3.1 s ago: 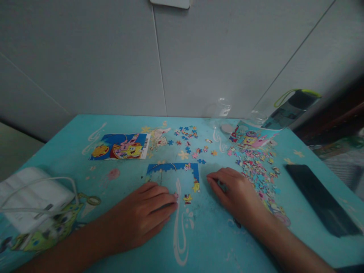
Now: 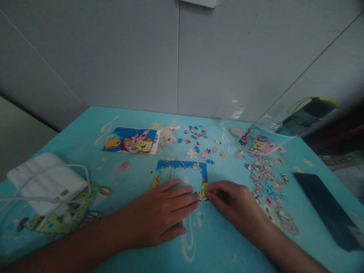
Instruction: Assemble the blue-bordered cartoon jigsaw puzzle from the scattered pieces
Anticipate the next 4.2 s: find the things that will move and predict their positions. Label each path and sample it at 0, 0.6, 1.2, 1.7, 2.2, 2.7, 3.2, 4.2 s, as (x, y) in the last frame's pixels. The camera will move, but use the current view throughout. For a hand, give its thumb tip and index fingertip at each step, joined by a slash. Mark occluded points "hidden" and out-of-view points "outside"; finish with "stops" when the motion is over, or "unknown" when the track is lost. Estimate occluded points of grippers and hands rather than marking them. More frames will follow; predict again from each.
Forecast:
left hand: (186, 229)/(201, 206) (186, 231)/(201, 206) (186, 232)/(201, 208) (187, 233)/(201, 210) (187, 230)/(200, 209) (173, 199)/(184, 192) (173, 200)/(178, 192) (177, 197)/(185, 195)
right hand: (210, 196)/(206, 196) (208, 203)/(205, 203) (210, 204)/(206, 201) (211, 205)/(205, 202) (209, 203)/(204, 200) (209, 204)/(202, 198) (216, 190)/(209, 184) (220, 144)/(219, 145)

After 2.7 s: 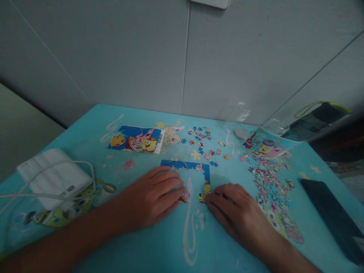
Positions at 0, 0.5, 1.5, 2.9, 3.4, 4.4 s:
left hand: (177, 200)/(188, 193) (176, 200)/(181, 193) (180, 198)/(188, 196) (164, 172)/(170, 164) (166, 177)/(174, 166) (165, 175)/(171, 164)
right hand: (213, 206)/(205, 200) (220, 193)/(213, 187) (224, 146)/(223, 147) (231, 166)/(227, 166) (231, 167)/(227, 167) (207, 200)/(201, 198)

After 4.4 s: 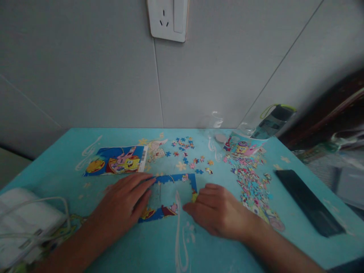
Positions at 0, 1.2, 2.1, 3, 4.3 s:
left hand: (150, 194)/(156, 181) (142, 188)/(151, 177) (161, 217)/(169, 208) (162, 217)/(171, 212) (162, 218)/(173, 211)
right hand: (192, 210)/(187, 209) (240, 153)/(238, 149) (220, 167)/(217, 162) (195, 216)/(188, 204) (196, 214)/(190, 205)

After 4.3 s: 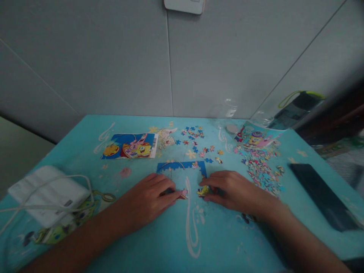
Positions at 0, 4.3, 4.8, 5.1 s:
curled cartoon picture sheet: (257, 137) (276, 185) (263, 183) (263, 183)
right hand: (206, 199)/(200, 190) (301, 166)/(289, 165) (257, 146)/(252, 144) (253, 147)/(252, 144)

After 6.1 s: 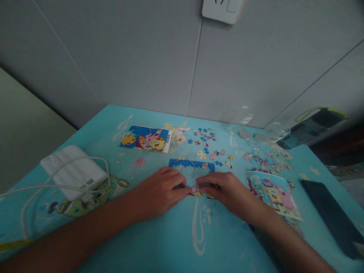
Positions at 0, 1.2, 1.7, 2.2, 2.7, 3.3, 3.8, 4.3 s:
small yellow puzzle piece: (198, 190) (199, 195) (198, 198) (199, 195) stops
right hand: (202, 190)/(195, 187) (202, 198)/(199, 190) (203, 197)/(199, 194) (206, 193)/(200, 191) (209, 191)/(201, 188) (210, 191)/(203, 189) (208, 192)/(204, 191) (206, 195)/(205, 196)

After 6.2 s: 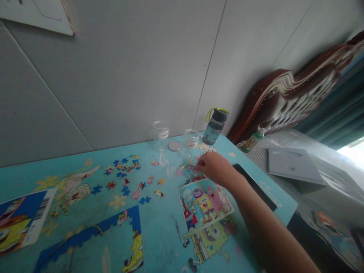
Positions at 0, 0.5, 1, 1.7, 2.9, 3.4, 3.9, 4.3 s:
small pale yellow puzzle piece: hidden (204, 159) (207, 154) outside outside (117, 272) stops
right hand: (198, 165)/(199, 166) (206, 161)/(207, 161) (206, 157)/(207, 158) (121, 256)/(111, 264) outside outside/(116, 272) outside/(118, 270) outside

